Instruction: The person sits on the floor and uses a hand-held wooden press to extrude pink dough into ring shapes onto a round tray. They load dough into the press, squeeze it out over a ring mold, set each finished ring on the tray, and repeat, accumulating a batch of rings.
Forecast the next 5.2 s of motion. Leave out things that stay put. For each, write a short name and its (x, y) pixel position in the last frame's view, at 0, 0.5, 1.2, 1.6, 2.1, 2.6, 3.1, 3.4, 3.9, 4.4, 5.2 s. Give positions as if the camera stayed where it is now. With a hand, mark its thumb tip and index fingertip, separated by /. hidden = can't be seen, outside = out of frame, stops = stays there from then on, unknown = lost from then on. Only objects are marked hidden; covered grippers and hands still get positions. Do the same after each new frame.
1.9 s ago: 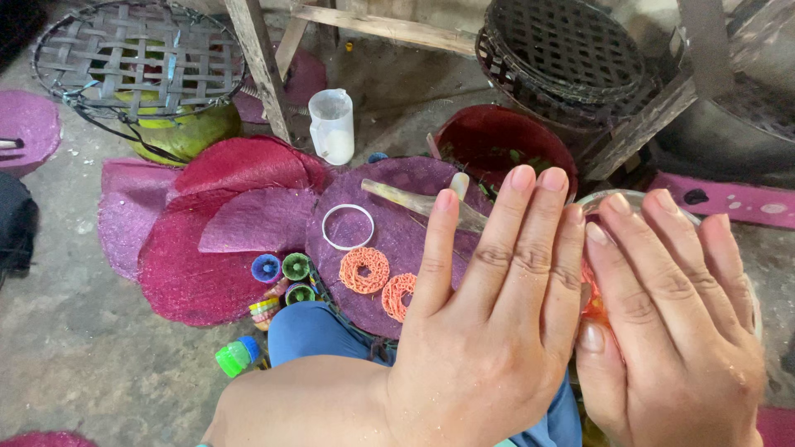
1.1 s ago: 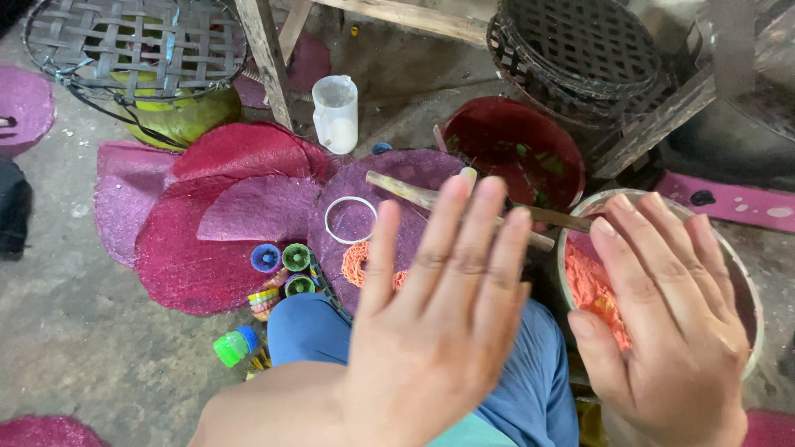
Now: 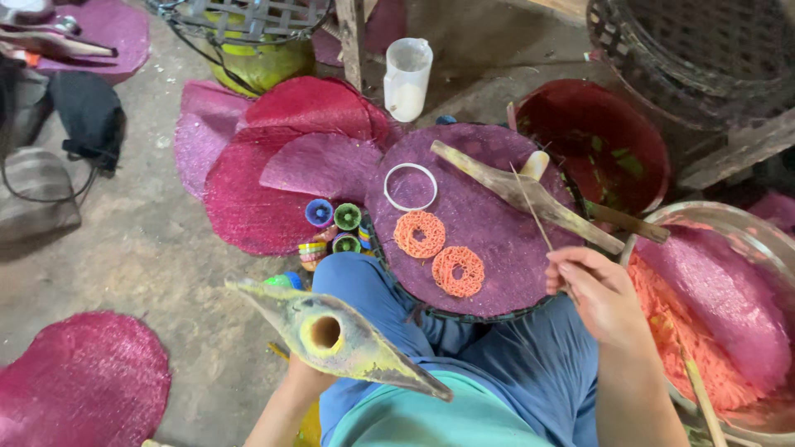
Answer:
wooden press barrel with handles: (327, 335) (452, 293) (490, 298) (492, 295) (491, 292) (492, 288) (496, 290) (499, 292) (501, 290) (502, 295) (496, 303)
thin skewer stick: (538, 226) (582, 377) (528, 356) (528, 348) (532, 343) (531, 338) (536, 341) (536, 340) (545, 344) (541, 342) (533, 353)
left hand: (365, 349)/(358, 323) (479, 305)/(480, 274) (519, 321)/(523, 280) (518, 318)/(525, 280) (517, 315)/(523, 277) (517, 314)/(524, 281) (522, 309)/(525, 280) (523, 307)/(527, 278) (521, 310)/(524, 274) (520, 315)/(526, 279) (516, 326)/(527, 292)
right hand: (566, 265)/(554, 254) (624, 402)/(622, 390) (530, 372)/(537, 369) (537, 374)/(540, 370) (538, 362)/(543, 357) (536, 356)/(542, 352) (544, 361)/(549, 354) (537, 356)/(543, 349) (553, 357)/(559, 355) (549, 354)/(554, 351) (547, 378)/(546, 376)

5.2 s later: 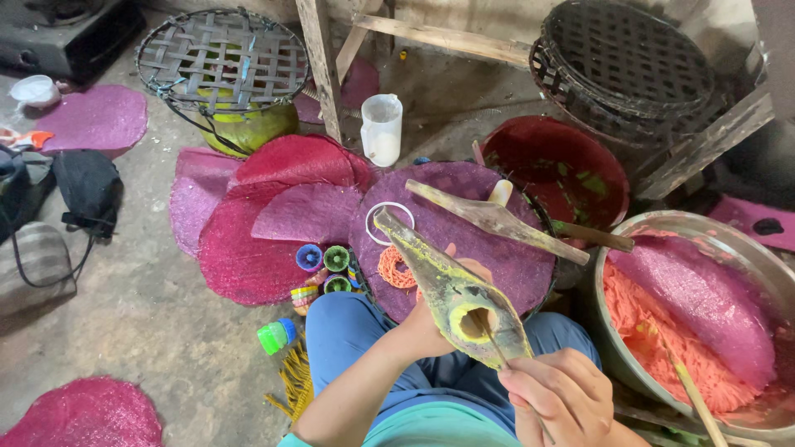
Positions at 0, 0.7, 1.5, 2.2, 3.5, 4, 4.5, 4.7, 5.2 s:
wooden press barrel with handles: (471, 317) (477, 313) (479, 315) (373, 273) (511, 275) (592, 266) (615, 310) (610, 303) (595, 290)
long wooden spatula: (687, 382) (687, 382) (687, 382) (687, 382) (708, 327) (760, 378) outside outside outside
left hand: (491, 336)/(497, 303) (494, 328)/(498, 297) (496, 330)/(500, 297) (403, 273)/(399, 254) (531, 281)/(537, 277) (614, 275)/(612, 265) (618, 316)/(627, 293) (622, 317)/(629, 291) (602, 290)/(600, 269)
right hand: (515, 375)/(512, 371) (524, 375)/(523, 369) (513, 359)/(514, 355) (563, 311)/(564, 297) (686, 344)/(671, 329) (743, 395)/(730, 390) outside/(794, 318) (750, 330)/(739, 303) outside

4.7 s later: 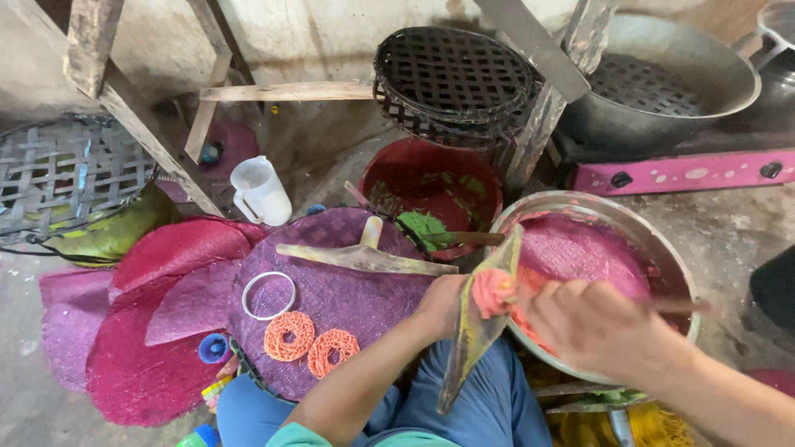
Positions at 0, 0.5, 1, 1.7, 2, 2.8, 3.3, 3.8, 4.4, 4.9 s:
wooden press barrel with handles: (478, 313) (463, 305) (450, 292) (439, 292) (412, 291) (443, 310) (420, 279) (332, 288) (267, 306) (143, 335)
long wooden spatula: (596, 300) (591, 303) (563, 334) (550, 329) (564, 306) (529, 348) (478, 318) (380, 388) (344, 356) (544, 302)
left hand: (490, 323)/(491, 296) (467, 303)/(463, 283) (458, 296)/(447, 276) (444, 294)/(434, 271) (435, 299)/(442, 282) (451, 312)/(444, 292) (438, 285)/(432, 262) (353, 298)/(347, 278) (272, 290)/(294, 272) (155, 299)/(171, 282)
right hand: (566, 314)/(550, 292) (646, 345)/(625, 298) (601, 348)/(568, 306) (557, 330)/(559, 305) (557, 304)/(577, 293) (504, 333)/(479, 309) (491, 318)/(493, 303) (418, 364)/(428, 346) (387, 351)/(394, 327) (550, 300)/(574, 273)

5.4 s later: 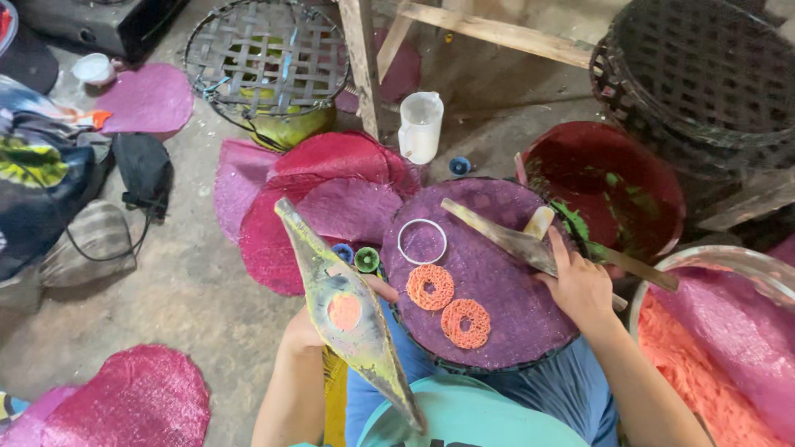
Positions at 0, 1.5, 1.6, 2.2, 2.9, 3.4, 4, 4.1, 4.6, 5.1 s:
wooden press barrel with handles: (345, 313) (416, 261) (414, 250) (449, 272) (411, 231) (410, 208) (410, 230) (401, 220) (331, 212) hidden
wooden press plunger with handles: (528, 246) (438, 251) (445, 239) (495, 212) (435, 202) (425, 186) (427, 212) (417, 203) (349, 221) (317, 254)
left hand: (352, 336)/(379, 294) (425, 281)/(424, 249) (420, 275)/(427, 232) (374, 197)/(387, 92) (334, 132)/(362, 112) (320, 105)/(342, 94) (325, 128)/(352, 125) (307, 118)/(343, 103) (369, 219)/(366, 198) (354, 242)/(342, 222)
right hand: (537, 279)/(551, 229) (450, 307)/(466, 225) (480, 293)/(464, 256) (548, 272)/(469, 279) (493, 235)/(465, 244) (480, 223)/(473, 226) (476, 254)/(470, 255) (465, 246)/(460, 242) (430, 193)/(430, 203) (414, 183)/(410, 211)

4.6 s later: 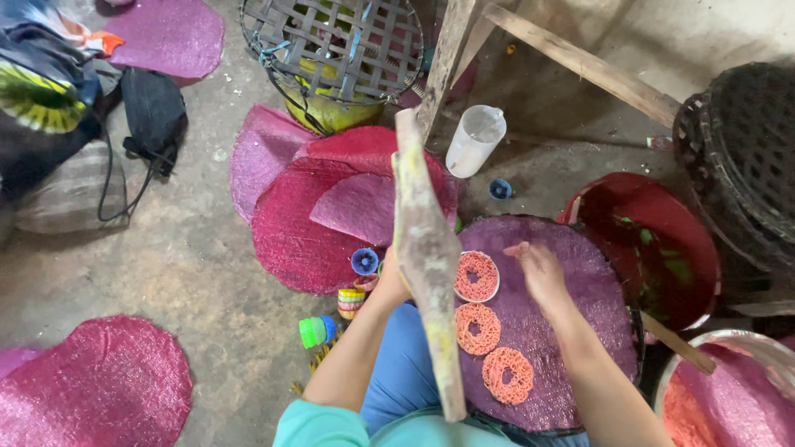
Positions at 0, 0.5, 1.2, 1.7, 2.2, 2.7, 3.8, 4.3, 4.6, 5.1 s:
wooden press barrel with handles: (400, 236) hidden hidden hidden hidden hidden (507, 321) (532, 332) (546, 338) (569, 348)
wooden press plunger with handles: (426, 255) (381, 283) (392, 286) (393, 288) (403, 295) (408, 303) (544, 351) (519, 338) (470, 334) (626, 364)
white ring mold: (475, 276) (474, 278) (473, 277) (473, 278) (476, 276) (479, 277) (586, 389) (575, 386) stops
left hand: (444, 253)/(443, 229) (419, 274)/(410, 250) (413, 287)/(407, 257) (416, 295)/(416, 274) (424, 304)/(422, 277) (434, 315)/(432, 289) (539, 362)/(542, 329) (537, 341)/(541, 314) (497, 316)/(510, 298) (554, 362)/(570, 326)
right hand: (515, 238)/(500, 243) (493, 220)/(475, 246) (502, 274)/(483, 259) (508, 271)/(506, 265) (497, 267)/(503, 269) (499, 271)/(505, 273) (605, 405)/(604, 379) (561, 416)/(599, 355) (548, 404)/(592, 346) outside/(583, 402)

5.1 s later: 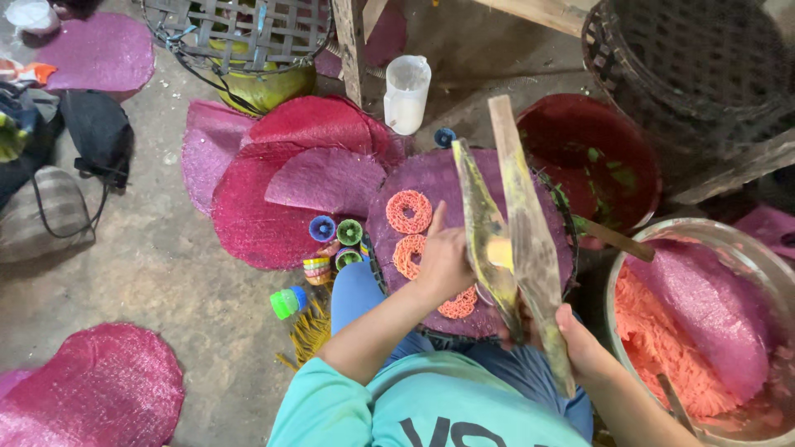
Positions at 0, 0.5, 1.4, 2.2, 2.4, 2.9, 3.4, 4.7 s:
wooden press barrel with handles: (487, 246) (522, 276) (513, 253) (506, 220) (456, 217) hidden hidden (481, 235)
wooden press plunger with handles: (534, 246) (579, 278) (548, 252) (540, 224) (488, 231) (359, 250) (353, 253) (511, 227)
white ring mold: (499, 281) (496, 281) (496, 281) (496, 281) (496, 281) (503, 279) (463, 241) (460, 244)
left hand: (479, 263)/(488, 228) (448, 129)/(518, 118) (440, 123)/(487, 125) (497, 217)/(517, 166) (492, 243)/(482, 201) (386, 226)/(374, 203) (379, 227)/(369, 203) (398, 118)/(447, 107)
right hand: (572, 307)/(510, 293) (613, 289)/(547, 319) (583, 276)/(571, 307) (563, 260)/(540, 277) (529, 266)/(510, 256) (519, 262)/(525, 262) (479, 222)/(484, 223) (536, 236)/(525, 282)

